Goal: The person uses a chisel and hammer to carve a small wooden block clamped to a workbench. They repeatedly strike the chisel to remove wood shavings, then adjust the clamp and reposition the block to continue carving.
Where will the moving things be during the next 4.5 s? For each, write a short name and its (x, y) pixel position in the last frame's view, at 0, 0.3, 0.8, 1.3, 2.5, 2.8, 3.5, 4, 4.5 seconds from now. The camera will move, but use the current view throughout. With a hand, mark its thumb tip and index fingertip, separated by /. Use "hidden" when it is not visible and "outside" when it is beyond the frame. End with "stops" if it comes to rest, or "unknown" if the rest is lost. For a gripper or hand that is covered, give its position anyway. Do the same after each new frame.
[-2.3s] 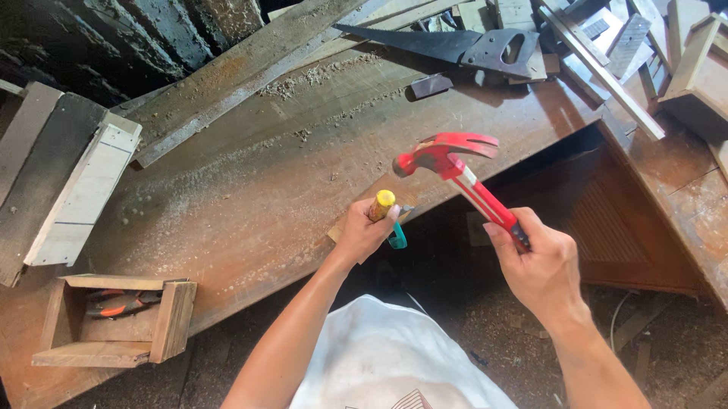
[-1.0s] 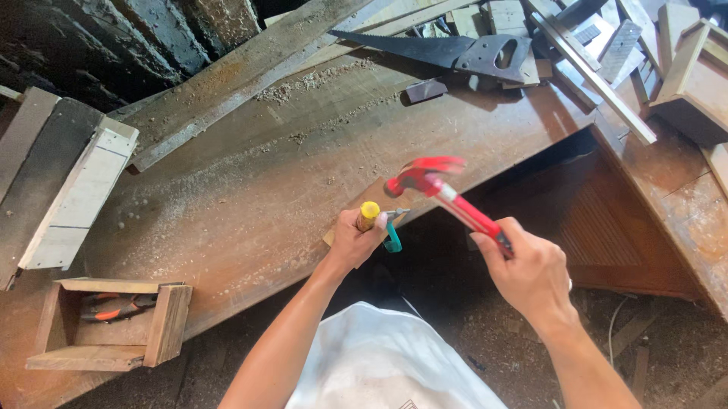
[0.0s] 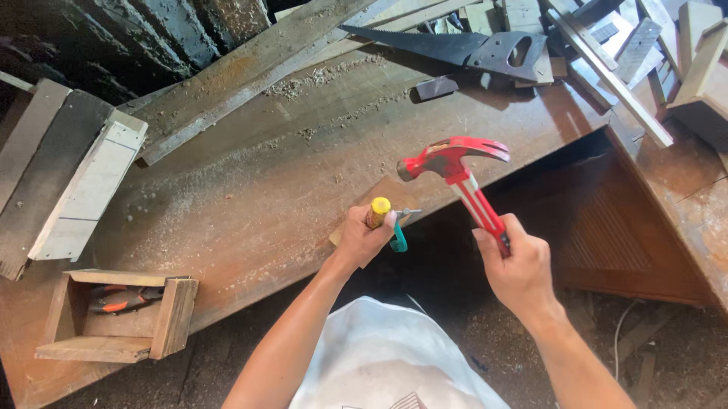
red claw hammer: (464, 185) (426, 185) (417, 174) (424, 181) (430, 175) (413, 170) stops
yellow-handled chisel: (375, 217) (312, 211) (298, 207) (299, 194) stops
small wooden block: (373, 215) (373, 215) (373, 215) (371, 216) (373, 211) (373, 214) (365, 214) (360, 220) (359, 223)
teal C-clamp: (399, 235) (399, 235) (399, 235) (399, 235) (399, 235) (399, 235) (376, 225) (381, 249) (388, 252)
left hand: (396, 214)/(384, 229) (315, 188)/(311, 202) (279, 206)/(287, 208) (371, 265)/(340, 214) (363, 256)/(346, 200) (367, 256)/(345, 203) (364, 250)/(345, 205) (358, 257)/(348, 204) (360, 256)/(346, 205)
right hand: (476, 232)/(490, 233) (446, 226)/(453, 234) (427, 207)/(429, 205) (430, 210)/(433, 213) (442, 208)/(447, 196) (427, 195)/(429, 176) (358, 231)/(374, 224) (354, 235)/(377, 233) (365, 249)/(381, 241)

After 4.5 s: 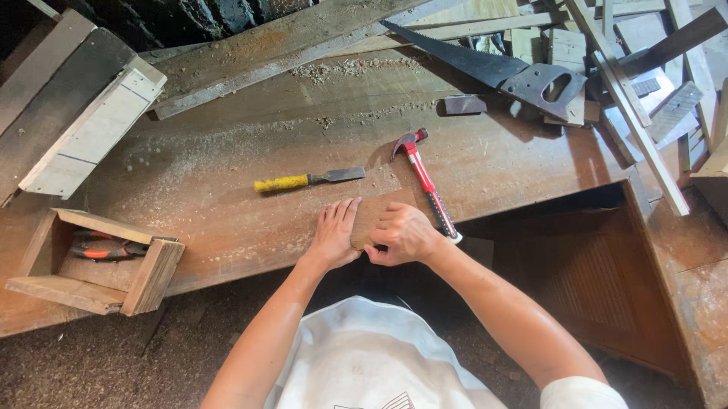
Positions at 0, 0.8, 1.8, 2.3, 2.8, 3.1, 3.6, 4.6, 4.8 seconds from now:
small wooden block: (369, 219) (381, 219) (381, 219) (381, 219) (381, 219) (381, 219) (381, 219) (391, 218) (391, 218)
teal C-clamp: (392, 254) (398, 258) (397, 246) (395, 243) (394, 235) (389, 248) (399, 246) (431, 263) (433, 266)
left hand: (360, 251)/(357, 199) (424, 268)/(407, 248) (408, 257)/(403, 255) (406, 254)/(403, 254) (404, 261)/(402, 255) (400, 260)/(399, 251) (401, 279)/(396, 254) (397, 247)/(393, 195) (399, 232)/(393, 195)
right hand: (369, 245)/(387, 241) (364, 237)/(375, 232) (395, 236)/(409, 199) (431, 226)/(416, 205) (396, 265)/(377, 245) (417, 271)/(409, 248) (404, 241)/(406, 234) (445, 252)/(442, 248) (447, 252)/(444, 247)

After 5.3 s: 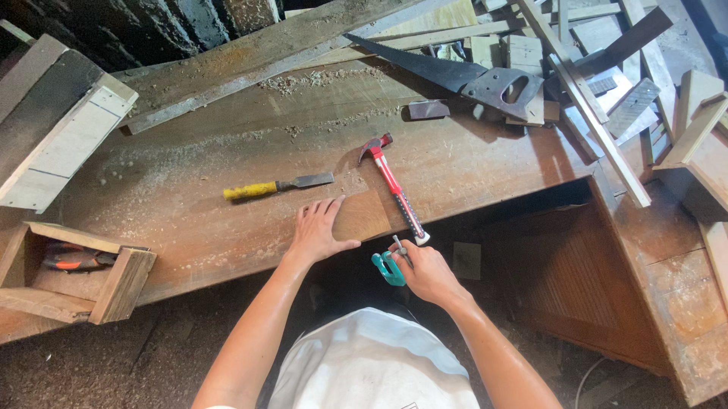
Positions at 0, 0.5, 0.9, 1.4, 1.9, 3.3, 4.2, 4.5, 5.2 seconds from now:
teal C-clamp: (389, 267) (388, 267) (387, 267) (382, 266) (378, 263) (361, 262) (352, 253) stops
left hand: (357, 246)/(341, 197) (358, 246)/(338, 195) (345, 253)/(339, 201) (346, 256)/(344, 202) (357, 271)/(356, 264) (354, 251)/(353, 244) (347, 248)/(349, 236) (352, 255)/(355, 239) (350, 245)/(354, 239)
right hand: (394, 256)/(393, 252) (393, 257)/(391, 252) (390, 256)/(389, 251) (386, 255)/(385, 251) (383, 255)/(383, 249) (359, 255)/(359, 248) (363, 254)/(354, 241) (340, 254)/(353, 239) (348, 244)/(360, 245)

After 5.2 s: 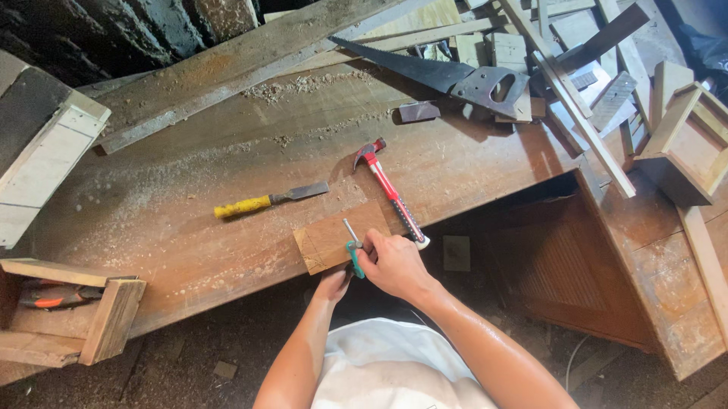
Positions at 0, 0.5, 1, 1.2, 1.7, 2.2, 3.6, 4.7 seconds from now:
right hand: (358, 256)/(370, 257) (356, 259)/(369, 258) (370, 242)/(368, 203) (371, 266)/(362, 211) (362, 263)/(363, 209) (370, 263)/(362, 209) (377, 257)/(347, 213) (348, 262)/(344, 222)

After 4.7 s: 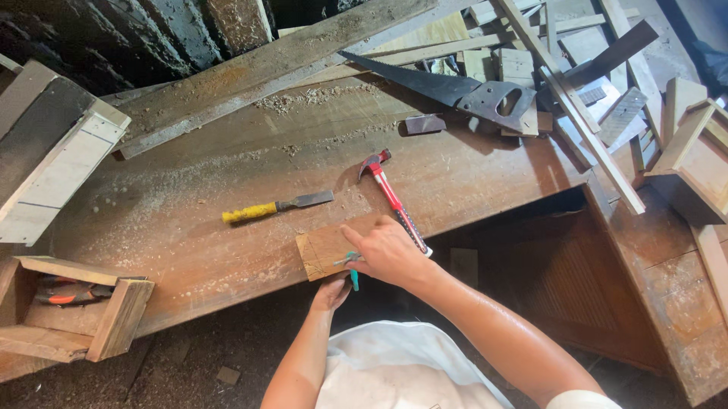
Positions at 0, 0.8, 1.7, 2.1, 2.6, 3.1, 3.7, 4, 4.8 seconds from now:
left hand: (354, 265)/(353, 252) (354, 261)/(354, 252) (354, 262)/(351, 252) (353, 263)/(350, 252) (355, 263)/(351, 251) (355, 262)/(352, 251) (352, 262)/(350, 252) (353, 262)/(352, 254) (353, 293)/(344, 290)
right hand: (349, 269)/(347, 230) (362, 273)/(342, 261) (349, 258)/(340, 228) (357, 267)/(371, 256) (346, 253)/(368, 248) (349, 246)/(342, 239) (345, 233)/(350, 251) (353, 231)/(350, 249) (351, 300)/(350, 271)

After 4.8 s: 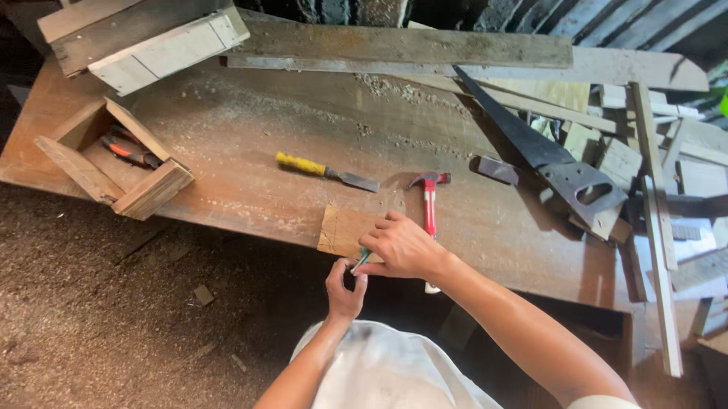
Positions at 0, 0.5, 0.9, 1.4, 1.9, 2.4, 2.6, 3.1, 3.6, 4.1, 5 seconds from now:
left hand: (363, 272)/(356, 266) (382, 254)/(371, 242) (379, 254)/(372, 253) (379, 250)/(373, 264) (377, 253)/(371, 252) (385, 249)/(371, 244) (384, 249)/(369, 243) (385, 249)/(375, 247) (384, 251)/(375, 253) (384, 253)/(375, 255) (376, 255)/(365, 250)
right hand: (362, 272)/(374, 247) (372, 278)/(379, 257) (373, 273)/(374, 262) (363, 263)/(376, 267) (355, 245)/(359, 257) (347, 247)/(340, 252) (372, 244)/(361, 253) (409, 254)/(361, 259) (403, 245)/(363, 247) (403, 244)/(362, 256) (384, 269)/(392, 237)

